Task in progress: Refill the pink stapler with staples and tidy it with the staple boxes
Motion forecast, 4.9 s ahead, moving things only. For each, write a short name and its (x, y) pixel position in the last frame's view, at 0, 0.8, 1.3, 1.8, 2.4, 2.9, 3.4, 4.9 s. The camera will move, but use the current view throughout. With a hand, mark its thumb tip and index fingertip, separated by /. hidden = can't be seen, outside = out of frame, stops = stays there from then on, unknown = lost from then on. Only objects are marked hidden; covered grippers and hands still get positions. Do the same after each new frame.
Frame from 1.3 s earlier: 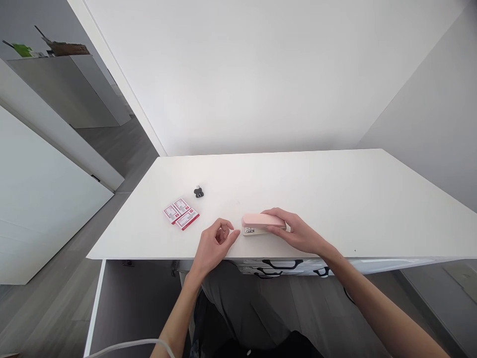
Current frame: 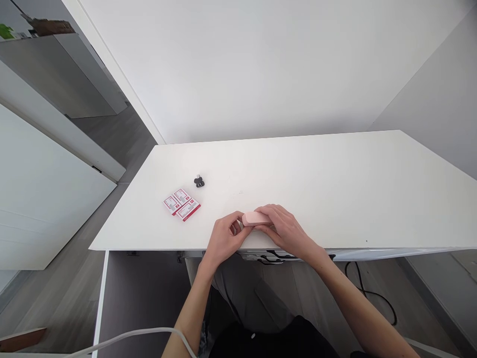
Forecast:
pink stapler: (258, 219) (259, 218) (260, 219) (264, 219) (274, 216) (284, 220) (283, 209) (290, 204)
red and white staple box: (189, 209) (189, 209) (189, 209) (189, 209) (189, 209) (189, 209) (189, 209) (239, 221)
left hand: (252, 224)/(250, 226) (256, 222)/(248, 229) (257, 224)/(248, 231) (259, 226)/(258, 223) (257, 224)/(259, 220) (254, 222)/(256, 219) (247, 214)/(243, 205) (233, 228)/(224, 210)
right hand: (257, 225)/(254, 216) (259, 225)/(256, 215) (260, 226)/(258, 216) (267, 222)/(265, 212) (278, 219)/(277, 207) (304, 223)/(307, 209) (303, 214)/(305, 206) (284, 238)/(278, 237)

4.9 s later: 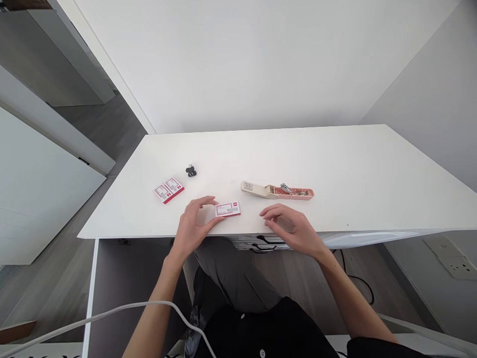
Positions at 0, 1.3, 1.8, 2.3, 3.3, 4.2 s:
red and white staple box: (228, 209) (240, 205) (239, 207) (246, 204) (242, 220) (181, 199)
left hand: (222, 215)/(214, 198) (229, 212)/(226, 199) (222, 209)/(229, 201) (229, 211)/(227, 202) (237, 226)/(230, 224) (176, 202)/(174, 213)
right hand: (270, 222)/(265, 222) (250, 207)/(255, 200) (256, 213)/(254, 212) (259, 206)/(261, 201) (254, 216)/(251, 214) (249, 216)/(246, 207)

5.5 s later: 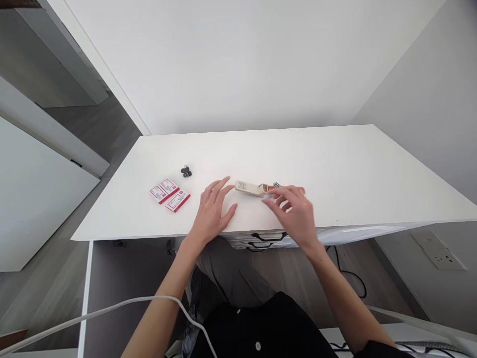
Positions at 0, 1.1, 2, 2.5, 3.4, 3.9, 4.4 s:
small silver strip of staples: (267, 197) (280, 182) stops
left hand: (235, 205)/(236, 188) (243, 210)/(249, 197) stops
right hand: (264, 199)/(267, 195) (281, 181)/(283, 181) (280, 182)/(282, 180) (278, 184)/(280, 181) (284, 184)/(282, 178) (286, 182)/(283, 176) (278, 181)/(278, 186)

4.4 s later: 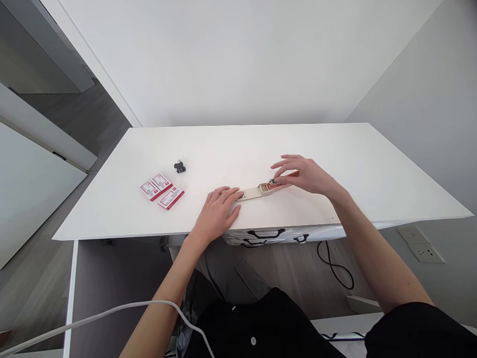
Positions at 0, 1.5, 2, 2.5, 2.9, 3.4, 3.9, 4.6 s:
pink stapler: (268, 188) (268, 187) (268, 187) (268, 186) (271, 188) (265, 188) (253, 189) (255, 194)
right hand: (275, 178)/(275, 183) (277, 180)/(275, 182) (275, 180)/(273, 182) (283, 182)/(280, 171) (297, 181)/(295, 170) (265, 184)/(265, 174) (247, 190)/(248, 184) (255, 199)/(253, 187)

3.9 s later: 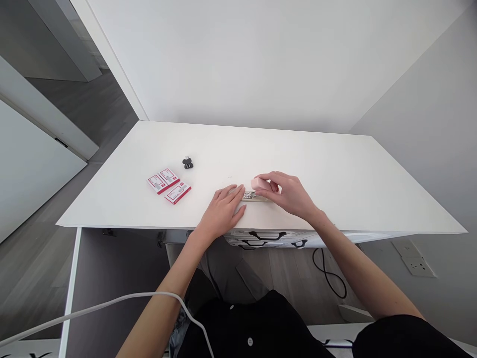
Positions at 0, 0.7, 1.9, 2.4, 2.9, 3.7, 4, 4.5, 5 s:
red and white staple box: (177, 192) (177, 192) (254, 195) (255, 195) (258, 201) stops
pair of red and white staple boxes: (163, 180) (163, 180) (163, 180) (163, 180) (166, 179) (194, 181) (242, 191) (250, 190) (252, 191)
left hand: (245, 207)/(249, 189) (242, 207)/(244, 188) (254, 220)/(255, 194) (250, 218)/(253, 195) (179, 182)/(164, 165) (204, 188)/(192, 164) (250, 202)/(248, 171) (266, 205)/(267, 167) (223, 171)/(219, 158)
right hand: (257, 189)/(257, 184) (262, 199)/(261, 187) (264, 210)/(269, 180) stops

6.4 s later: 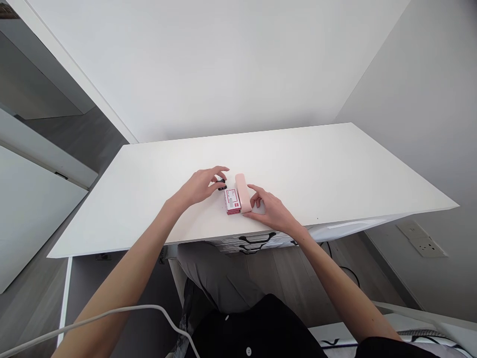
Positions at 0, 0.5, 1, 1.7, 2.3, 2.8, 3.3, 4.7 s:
pink stapler: (243, 193) (243, 193) (244, 192) (241, 193) (241, 193) (247, 193) (267, 182) (332, 170)
red and white staple box: (233, 212) (233, 212) (233, 212) (233, 212) (233, 212) (238, 211) (259, 202) (321, 185)
pair of red and white staple boxes: (233, 200) (233, 200) (233, 200) (233, 200) (233, 200) (240, 198) (258, 188) (321, 174)
black binder clips: (221, 184) (230, 182) (230, 184) (228, 186) (228, 186) (232, 186) (249, 177) (309, 166)
left hand: (225, 184)/(230, 173) (232, 184)/(239, 175) (231, 180)/(240, 177) (175, 191)/(177, 182) stops
right hand: (245, 214)/(245, 187) (246, 213)/(246, 188) (245, 213)/(246, 188) (228, 229)/(222, 215) (192, 198)/(205, 183) (203, 195)/(212, 180) (223, 186)/(229, 171) (281, 171)/(284, 162)

